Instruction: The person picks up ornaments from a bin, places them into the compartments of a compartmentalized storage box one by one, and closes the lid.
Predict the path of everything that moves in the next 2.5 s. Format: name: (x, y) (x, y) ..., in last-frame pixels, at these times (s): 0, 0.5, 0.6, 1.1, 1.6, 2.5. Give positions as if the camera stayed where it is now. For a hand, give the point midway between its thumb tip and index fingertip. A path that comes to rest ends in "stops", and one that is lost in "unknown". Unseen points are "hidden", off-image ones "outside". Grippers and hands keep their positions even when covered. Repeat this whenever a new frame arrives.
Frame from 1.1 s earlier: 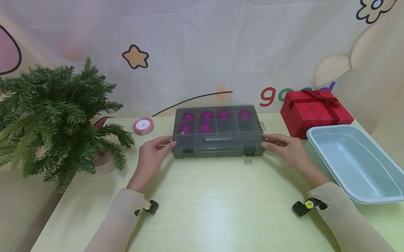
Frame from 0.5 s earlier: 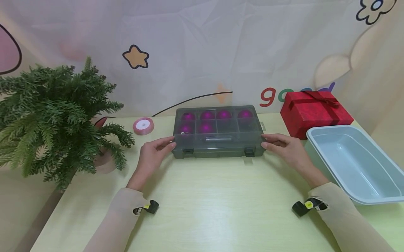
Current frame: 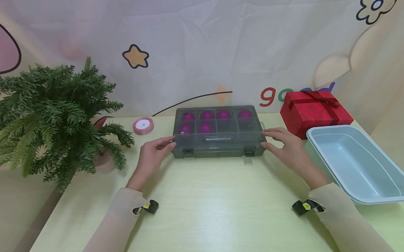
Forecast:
right hand: (260, 139) (256, 144) (255, 145) (253, 150) (252, 150) (252, 147)

